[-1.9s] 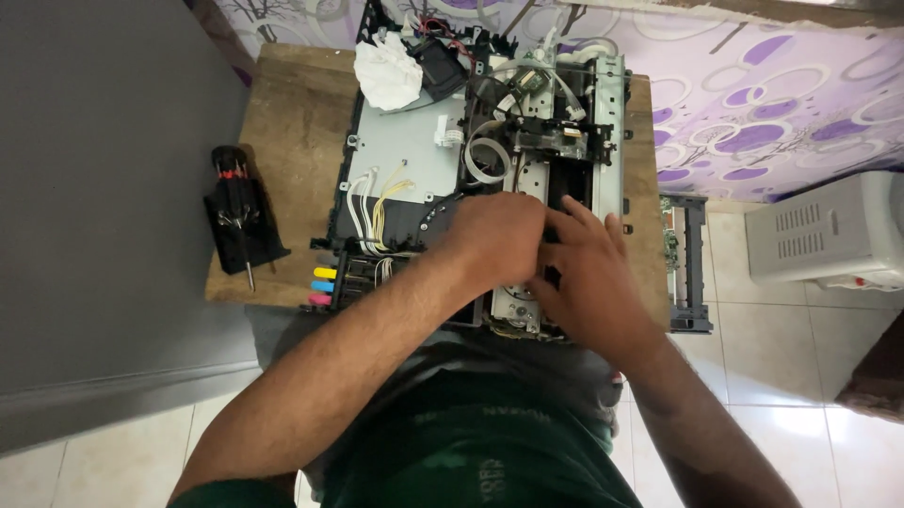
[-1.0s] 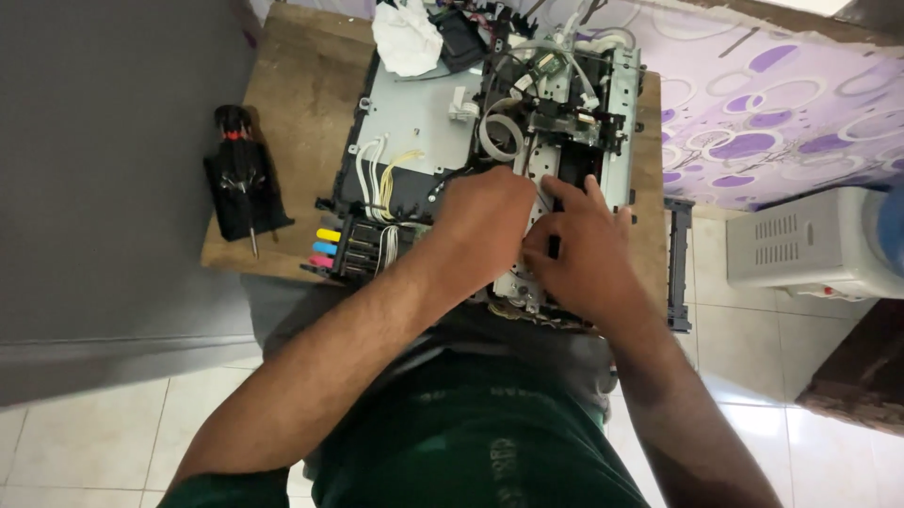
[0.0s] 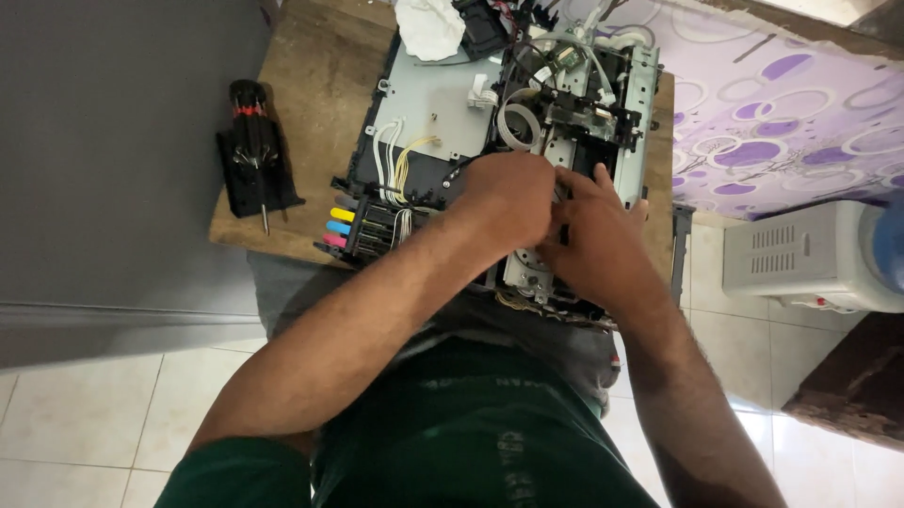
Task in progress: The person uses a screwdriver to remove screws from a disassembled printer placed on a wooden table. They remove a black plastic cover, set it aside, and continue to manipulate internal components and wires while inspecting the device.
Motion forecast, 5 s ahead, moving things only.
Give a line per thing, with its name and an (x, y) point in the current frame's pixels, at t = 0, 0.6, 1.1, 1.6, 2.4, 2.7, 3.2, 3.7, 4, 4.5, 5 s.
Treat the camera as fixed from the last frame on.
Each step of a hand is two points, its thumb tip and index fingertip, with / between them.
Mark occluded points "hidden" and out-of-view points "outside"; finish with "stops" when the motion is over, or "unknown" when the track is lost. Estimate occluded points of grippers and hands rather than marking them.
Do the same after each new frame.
black and red multi-bit screwdriver: (254, 135) (254, 135) (254, 135) (254, 135) (254, 135) (254, 135) (254, 135) (254, 135) (254, 135) (264, 133) (546, 128)
disassembled printer: (504, 147) (504, 147) (504, 147) (504, 147) (504, 147) (510, 139) (513, 138) (516, 153) (526, 154) (525, 162) (523, 135)
left hand: (539, 198)/(532, 220) (514, 198)/(534, 191) (454, 222)/(469, 202) (423, 225)/(431, 199) (353, 193)/(333, 142) (338, 180)/(352, 156) (320, 179)/(348, 159) (208, 144)/(183, 122) (236, 151)/(225, 161) (272, 113)/(258, 125) (544, 186)/(539, 128)
right hand: (535, 248)/(537, 240) (596, 254)/(595, 238) (585, 252)/(570, 233) (603, 245)/(592, 234) (706, 326)/(688, 232) (701, 312)/(665, 215) (706, 318)/(665, 217) (710, 335)/(672, 241) (704, 330)/(665, 232) (658, 275)/(665, 236) (753, 265)/(758, 229)

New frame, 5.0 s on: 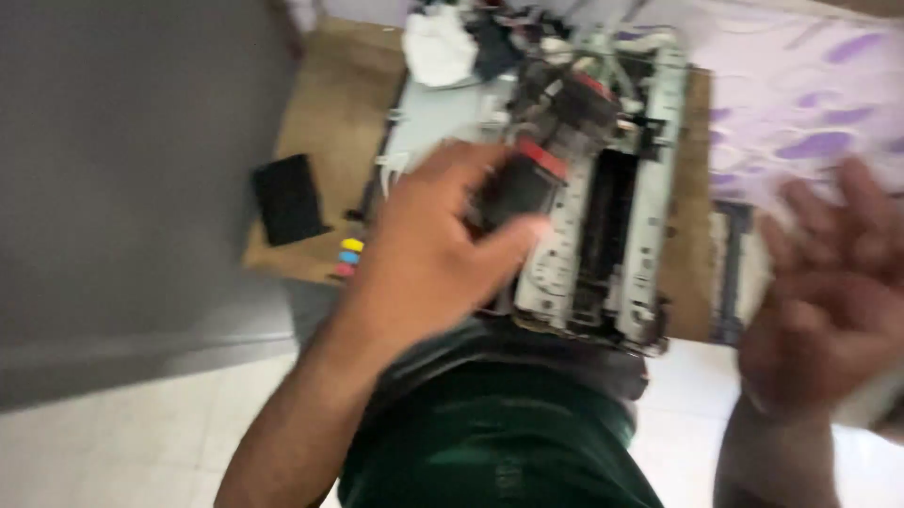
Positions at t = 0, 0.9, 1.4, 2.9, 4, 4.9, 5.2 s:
black and red multi-bit screwdriver: (534, 167) (673, 224) (662, 225) (635, 262) (375, 132) (285, 157) (287, 153)
left hand: (534, 226)/(531, 163) (619, 285)/(611, 274) (613, 281)/(604, 273) (589, 278)/(591, 284) (381, 195)/(380, 162) (312, 167)/(265, 174) (313, 168)/(271, 177)
right hand: (785, 300)/(798, 253) (658, 195)/(698, 161) (639, 196)/(677, 166) (625, 298)/(635, 261) (721, 314)/(781, 148) unknown

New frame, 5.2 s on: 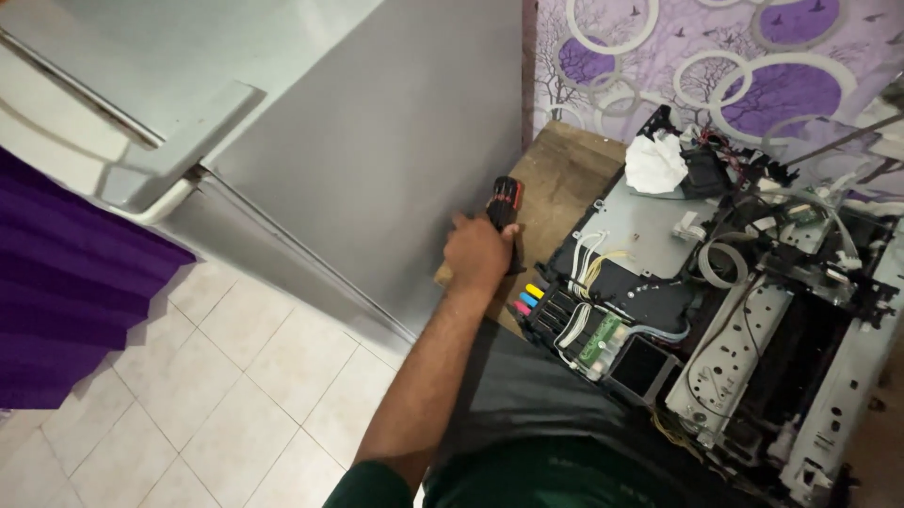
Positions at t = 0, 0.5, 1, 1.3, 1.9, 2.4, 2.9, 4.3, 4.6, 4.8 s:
disassembled printer: (723, 296) (723, 296) (723, 296) (723, 296) (723, 296) (723, 296) (708, 290) (765, 370) (793, 385) (782, 388)
left hand: (516, 231)/(481, 228) (523, 251)/(473, 220) (518, 259)/(476, 223) (526, 250)/(483, 223) (515, 234)/(484, 213) (513, 229)/(488, 215) (501, 230)/(483, 219) (618, 464)/(634, 502) outside (549, 296)/(553, 304)

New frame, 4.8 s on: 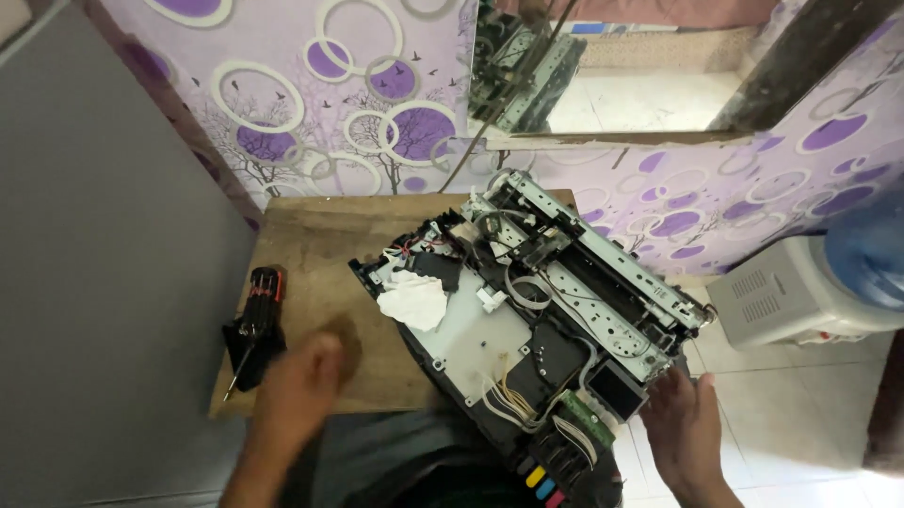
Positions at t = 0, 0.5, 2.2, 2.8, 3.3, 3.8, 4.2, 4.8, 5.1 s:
disassembled printer: (523, 325) (521, 327) (481, 317) stops
left hand: (329, 360)/(336, 365) (361, 339)/(380, 314) (320, 338)/(347, 332) (332, 336)/(352, 342) (329, 328)/(346, 334) (335, 335)/(351, 337) (335, 338)/(353, 340) (333, 332)/(351, 337) (331, 330)/(351, 335)
right hand: (710, 376)/(668, 365) (727, 344)/(662, 340) (547, 219)/(537, 203) (422, 234)/(425, 240) (451, 239)/(440, 247) (449, 239)/(443, 244) (438, 245)/(442, 248) (429, 240)/(445, 243) (427, 242)/(438, 245)

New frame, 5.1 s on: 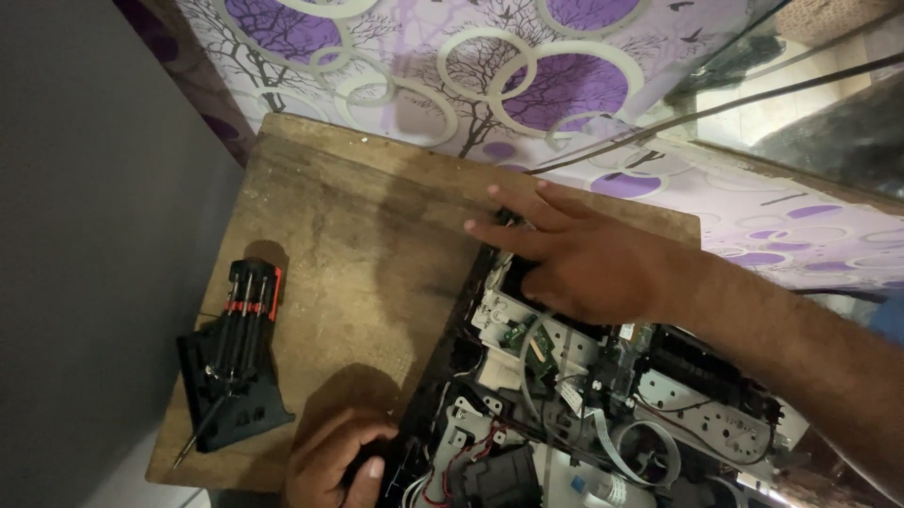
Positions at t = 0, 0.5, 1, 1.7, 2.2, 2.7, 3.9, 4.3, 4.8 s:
right hand: (538, 310)/(550, 314) (545, 315)/(544, 308) (543, 308)/(549, 313) (541, 301)/(555, 300) (540, 289)/(558, 288) (541, 263)/(527, 261) (415, 270)/(441, 238) (493, 272)/(505, 268) outside

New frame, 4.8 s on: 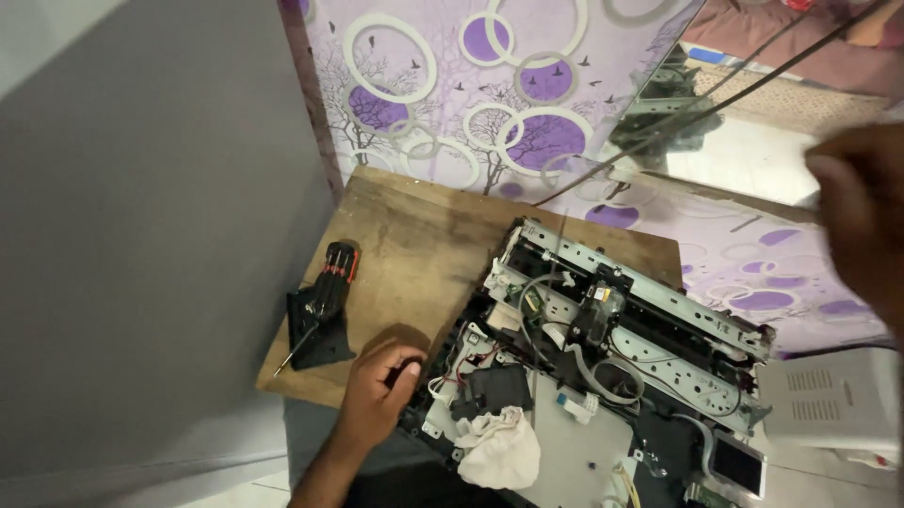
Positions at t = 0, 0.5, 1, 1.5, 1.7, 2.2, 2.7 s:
left hand: (416, 360)/(426, 359) (402, 351)/(416, 347) (388, 431)/(418, 362) (397, 418)/(421, 369) (405, 438)/(414, 387) outside/(420, 462) (413, 482)/(420, 453)
right hand: (818, 160)/(814, 161) (855, 410)/(843, 409) (760, 496)/(772, 467) unknown

